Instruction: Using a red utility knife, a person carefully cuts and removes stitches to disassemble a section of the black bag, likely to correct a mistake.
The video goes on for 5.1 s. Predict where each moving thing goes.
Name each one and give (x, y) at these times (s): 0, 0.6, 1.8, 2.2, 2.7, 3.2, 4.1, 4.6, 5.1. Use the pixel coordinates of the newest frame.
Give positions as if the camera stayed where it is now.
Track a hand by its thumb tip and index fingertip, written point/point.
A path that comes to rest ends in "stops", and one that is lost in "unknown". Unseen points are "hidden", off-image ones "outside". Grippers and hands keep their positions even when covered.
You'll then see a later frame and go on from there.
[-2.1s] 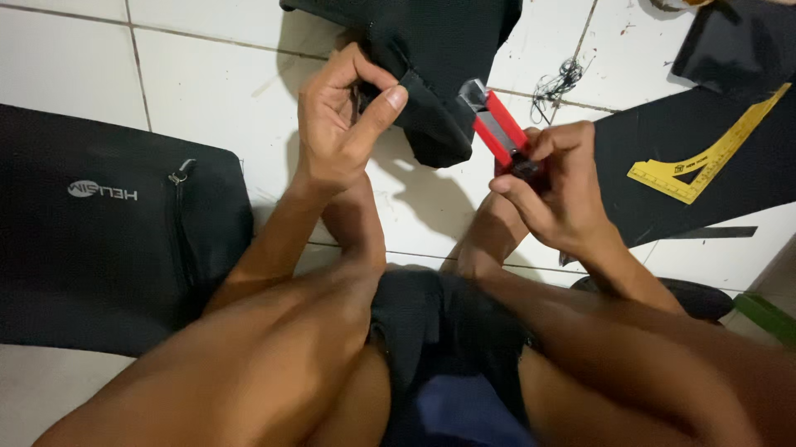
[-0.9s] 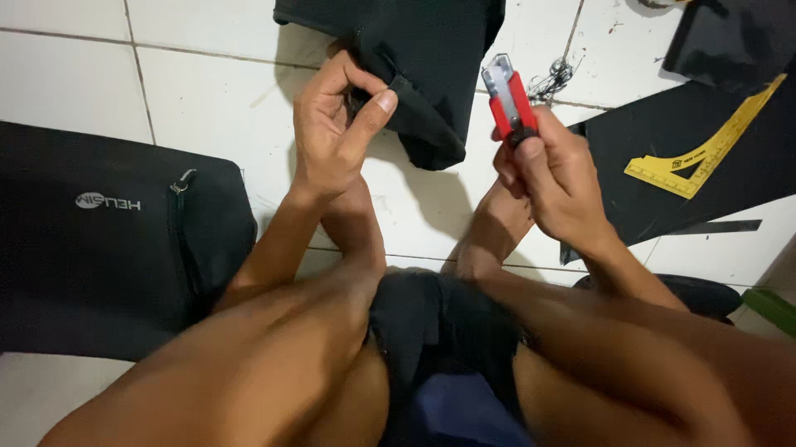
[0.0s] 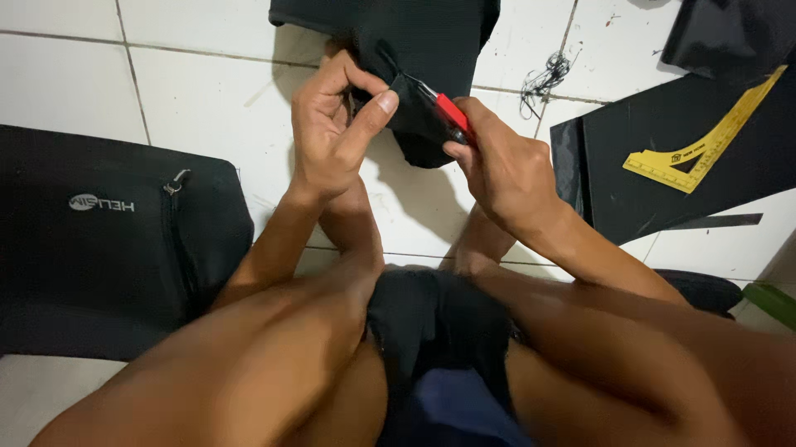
red utility knife: (449, 113) (448, 107) (444, 120) (453, 126) (449, 125) (466, 124) (485, 26) (447, 133) (446, 133)
left hand: (390, 99)/(384, 107) (390, 98)/(384, 107) (395, 105)/(389, 110) (395, 105)/(387, 113) (394, 109)/(388, 114) (392, 111)/(384, 116) (391, 120)/(384, 120) stops
right hand: (445, 152)/(458, 110) (448, 146)/(455, 110) (443, 149)/(457, 118) (451, 156)/(458, 128) (449, 149)/(456, 122) (461, 155)/(467, 123) (467, 58)/(472, 16) (443, 163)/(441, 121) (441, 161)/(439, 120)

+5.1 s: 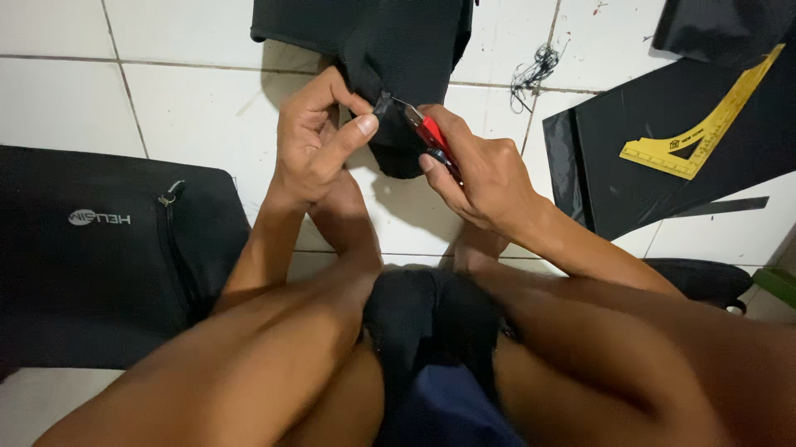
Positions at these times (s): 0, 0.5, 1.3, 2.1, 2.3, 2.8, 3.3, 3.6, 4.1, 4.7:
red utility knife: (430, 133) (430, 134) (449, 66) (466, 20) (469, 48) (442, 122) (436, 124) (477, 111) outside outside
black fabric bag with patch pockets: (383, 50) (384, 48) (381, 44) (376, 42) (386, 43) (393, 45) (392, 47) (388, 45) outside outside
left hand: (371, 121)/(367, 126) (371, 121)/(367, 125) (391, 117)/(360, 135) (394, 116)/(364, 143) (400, 108)/(374, 138) (397, 109)/(374, 144) (395, 112)/(369, 147) (388, 115)/(365, 149) (377, 110)/(355, 146) (416, 172)/(387, 180)
right hand: (427, 161)/(422, 121) (428, 161)/(423, 126) (425, 102)/(435, 75) (406, 58)/(441, 18) (451, 71)/(461, 44) (435, 142)/(431, 106) (430, 146)/(427, 110) (445, 117)/(461, 106) outside outside

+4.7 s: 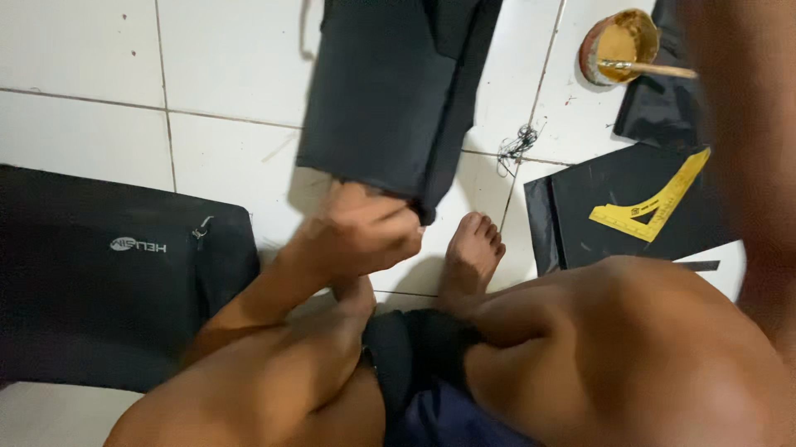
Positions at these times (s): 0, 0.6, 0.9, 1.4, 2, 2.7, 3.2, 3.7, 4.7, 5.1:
red utility knife: (503, 80) (496, 73) (465, 124) (400, 180) (391, 180) (396, 181) (389, 180) (396, 178) stops
black fabric bag with patch pockets: (396, 87) (403, 103) (399, 114) (396, 123) stops
left hand: (423, 232)/(399, 236) (347, 165)/(352, 154) (347, 163)/(352, 182) (338, 159)/(329, 174) (338, 156)/(337, 164) (339, 154)/(345, 162) (339, 152)/(345, 149) (339, 150)/(318, 200) (356, 163)/(335, 151) (348, 154)/(324, 142)
right hand: (463, 10)/(480, 1) (428, 65)/(444, 47) (462, 151)/(444, 111) (404, 198)/(394, 177) (396, 199)/(386, 174) (405, 200)/(392, 175) (401, 193)/(387, 175) (409, 186)/(395, 173) (417, 192)/(401, 175) (409, 193)/(395, 176)

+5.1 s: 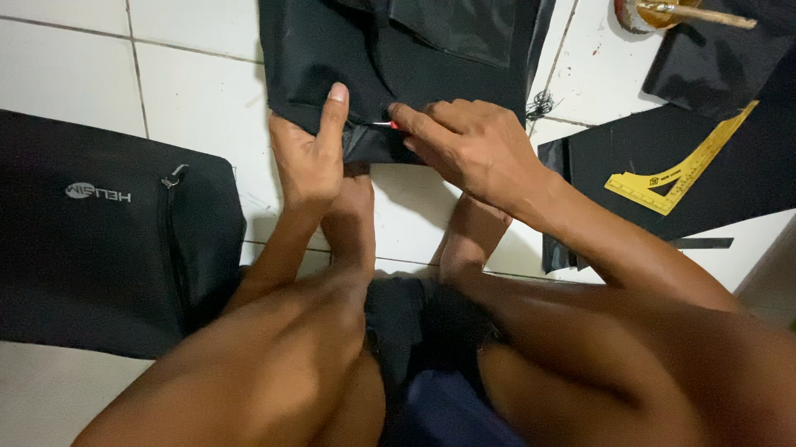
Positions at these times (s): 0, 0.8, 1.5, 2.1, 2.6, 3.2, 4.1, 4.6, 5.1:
red utility knife: (397, 124) (414, 126) (397, 130) (407, 131) (402, 133) (407, 134) stops
black fabric bag with patch pockets: (398, 56) (395, 57) (396, 59) (393, 61) (395, 60) (394, 64) (391, 68) stops
left hand: (339, 90)/(311, 74) (340, 125)/(325, 135) (352, 135)/(335, 147) (356, 140)/(333, 150) (354, 144)/(335, 154) (349, 147)/(331, 152) (346, 122)/(332, 135) (338, 122)/(341, 145) (330, 116)/(333, 119)
right hand: (410, 139)/(395, 118) (428, 140)/(412, 118) (412, 144)/(392, 122) (420, 148)/(405, 129) (417, 144)/(405, 130) (424, 142)/(406, 128) (427, 146)/(409, 133) (423, 146)/(404, 132) (421, 144)/(402, 131)

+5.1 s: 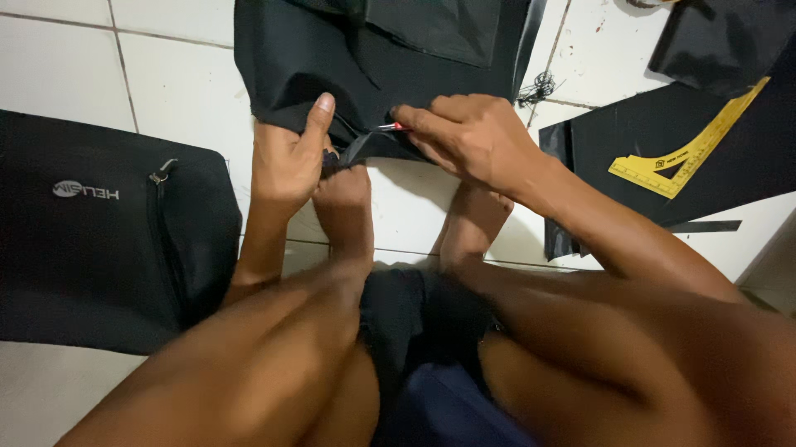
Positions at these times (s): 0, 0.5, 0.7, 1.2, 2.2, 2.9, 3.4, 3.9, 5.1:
red utility knife: (400, 125) (402, 126) (417, 116) (443, 117) (396, 137) (387, 138) (399, 138) (398, 142) (420, 146)
black fabric bag with patch pockets: (379, 56) (383, 57) (380, 58) (379, 58) (366, 68) stops
left hand: (320, 105)/(323, 108) (320, 107)/(326, 127) (319, 111)/(320, 148) (352, 148)/(353, 126) (332, 154)/(350, 156) (351, 157)/(352, 165) (347, 163)/(349, 172) (352, 167)/(352, 174) (353, 175)/(350, 183)
right hand: (415, 133)/(395, 119) (421, 136)/(400, 122) (432, 128)/(414, 112) (449, 132)/(438, 110) (408, 147)/(389, 132) (403, 147)/(379, 132) (413, 150)/(394, 134) (416, 151)/(393, 136) (435, 157)/(417, 142)

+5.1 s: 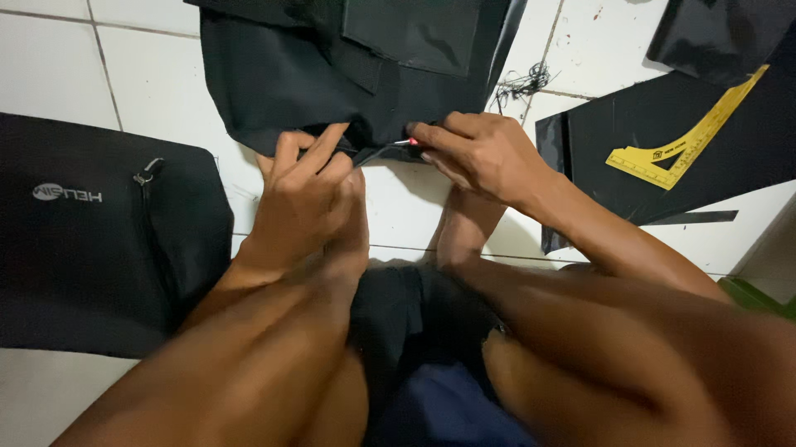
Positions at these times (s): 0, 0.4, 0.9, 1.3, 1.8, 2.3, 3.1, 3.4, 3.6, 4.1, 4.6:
red utility knife: (414, 142) (411, 142) (417, 136) (427, 131) (422, 134) (416, 143) (431, 148) (438, 146) (435, 147) (450, 145) (452, 145)
black fabric bag with patch pockets: (353, 62) (353, 63) (357, 62) (359, 61) (356, 62) (353, 66) (355, 64) (354, 64) (355, 65) (361, 63) (375, 56)
left hand: (345, 173)/(342, 181) (346, 175)/(339, 182) (346, 179)/(338, 188) (352, 157)/(346, 156) (385, 163)/(376, 166) (380, 171)/(363, 177) (382, 178)/(372, 184) (381, 185)/(374, 183) (383, 182)/(374, 184) (398, 194)/(378, 189) (407, 199)/(386, 187)
right hand: (430, 153)/(411, 137) (424, 153)/(412, 139) (435, 141)/(411, 130) (440, 143)/(426, 130) (434, 144)/(419, 132) (431, 154)/(415, 141) (446, 158)/(426, 145) (448, 159)/(436, 144) (449, 156)/(429, 141) (465, 154)/(443, 143) (467, 155)/(449, 141)

